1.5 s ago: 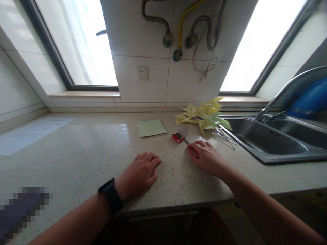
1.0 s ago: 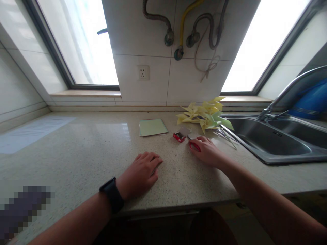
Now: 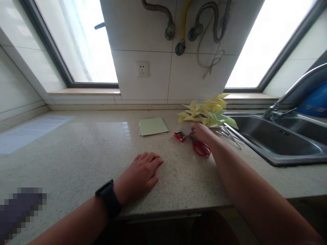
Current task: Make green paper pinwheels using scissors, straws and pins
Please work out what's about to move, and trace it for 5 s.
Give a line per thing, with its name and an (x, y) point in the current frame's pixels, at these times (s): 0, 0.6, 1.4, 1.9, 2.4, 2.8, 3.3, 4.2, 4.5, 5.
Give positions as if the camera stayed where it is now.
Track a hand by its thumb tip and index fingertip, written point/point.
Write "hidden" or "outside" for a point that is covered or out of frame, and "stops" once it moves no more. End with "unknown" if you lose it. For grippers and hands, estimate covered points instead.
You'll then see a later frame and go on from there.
light green paper sheet: (153, 125) (153, 125) (153, 125) (151, 126) (151, 125) (151, 123) (170, 159) (175, 166) (173, 163) (170, 160)
left hand: (157, 173)/(166, 164) (157, 173)/(166, 163) (158, 173)/(166, 164) (157, 173)/(165, 164) (157, 173)/(166, 165) (157, 174)/(165, 165) (145, 154)/(149, 149) (171, 209)/(174, 179) stops

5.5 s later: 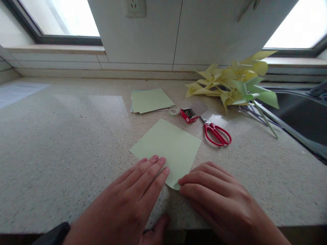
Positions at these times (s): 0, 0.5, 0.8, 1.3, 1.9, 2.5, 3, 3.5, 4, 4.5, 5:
light green paper sheet: (167, 150) (166, 150) (166, 150) (166, 149) (164, 163) (164, 167) (163, 167) (163, 166) (163, 166) stops
left hand: (157, 216)/(175, 176) (156, 216)/(175, 175) (156, 214)/(175, 175) (155, 210)/(172, 174) (165, 230)/(176, 185) (160, 230)/(179, 189) (159, 230)/(178, 191) (159, 228)/(178, 189) (157, 228)/(179, 191) (159, 228)/(178, 188) (167, 241)/(176, 179)
right hand: (187, 197)/(181, 202) (182, 196)/(178, 199) (184, 198)/(178, 200) (183, 198)/(179, 201) (191, 238)/(181, 229) outside/(182, 233) outside/(181, 229) (193, 242)/(178, 219) (195, 242)/(181, 219) outside/(180, 226) outside/(187, 233)

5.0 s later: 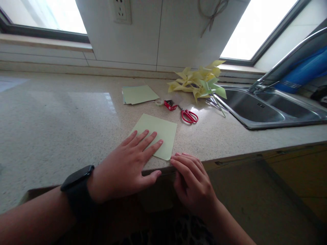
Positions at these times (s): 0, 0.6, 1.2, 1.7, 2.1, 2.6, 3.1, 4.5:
left hand: (160, 174)/(163, 142) (158, 173)/(163, 142) (154, 174)/(169, 148) (153, 174)/(168, 147) (152, 173)/(168, 148) (154, 174)/(168, 147) (153, 175)/(165, 144) (150, 174)/(164, 143)
right hand: (180, 174)/(171, 162) (176, 171)/(167, 159) (174, 170)/(165, 158) (173, 169)/(165, 155) (174, 170)/(165, 159) (174, 168)/(165, 157) (170, 168)/(164, 152) (172, 170)/(165, 159)

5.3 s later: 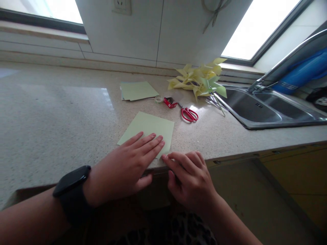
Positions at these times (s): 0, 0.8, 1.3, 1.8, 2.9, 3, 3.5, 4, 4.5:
light green paper sheet: (148, 134) (152, 134) (152, 133) (152, 133) (152, 132) (152, 132) (154, 132) stops
left hand: (151, 173)/(166, 145) (152, 170)/(166, 151) (151, 169)/(166, 151) (151, 170)/(164, 150) (151, 170)/(165, 143) (150, 170)/(166, 144) (150, 171)/(165, 150) stops
right hand: (170, 172)/(162, 159) (173, 171)/(165, 161) (171, 168)/(163, 155) (170, 168)/(162, 153) (169, 168)/(161, 153) (169, 168)/(162, 154) (173, 167)/(164, 157) (175, 170)/(165, 163) (174, 169)/(164, 162)

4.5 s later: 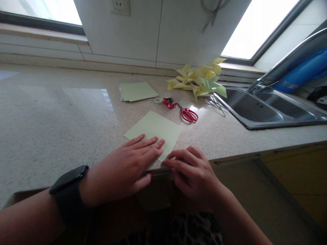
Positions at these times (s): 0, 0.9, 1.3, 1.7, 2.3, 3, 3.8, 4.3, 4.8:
left hand: (149, 172)/(165, 152) (149, 172)/(167, 151) (150, 173)/(165, 152) (155, 171)/(165, 161) (154, 171)/(165, 158) (154, 170)/(167, 156) (154, 168)/(167, 154) (157, 172)/(165, 164) (150, 174)/(165, 160)
right hand: (174, 170)/(163, 163) (173, 168)/(163, 156) (170, 169)/(161, 154) (172, 169)/(163, 156) (173, 166)/(164, 157) (175, 166)/(165, 156) (172, 166)/(164, 149) (175, 171)/(167, 162) (174, 168)/(166, 160)

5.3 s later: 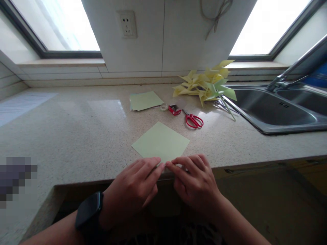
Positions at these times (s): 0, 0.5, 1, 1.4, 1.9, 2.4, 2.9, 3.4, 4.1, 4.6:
left hand: (154, 178)/(166, 165) (155, 176)/(165, 168) (156, 178)/(165, 165) (158, 179)/(168, 164) (156, 178)/(166, 163) (157, 175)/(165, 164) (154, 176)/(167, 163) (155, 175)/(166, 161) (155, 175)/(166, 163) (155, 174)/(166, 158)
right hand: (176, 174)/(167, 164) (177, 173)/(168, 165) (176, 173)/(167, 160) (176, 173)/(167, 162) (177, 173)/(167, 162) (177, 173)/(168, 163) (176, 172)/(167, 162) (175, 173)/(167, 158) (177, 175)/(167, 158) (174, 173)/(166, 154)

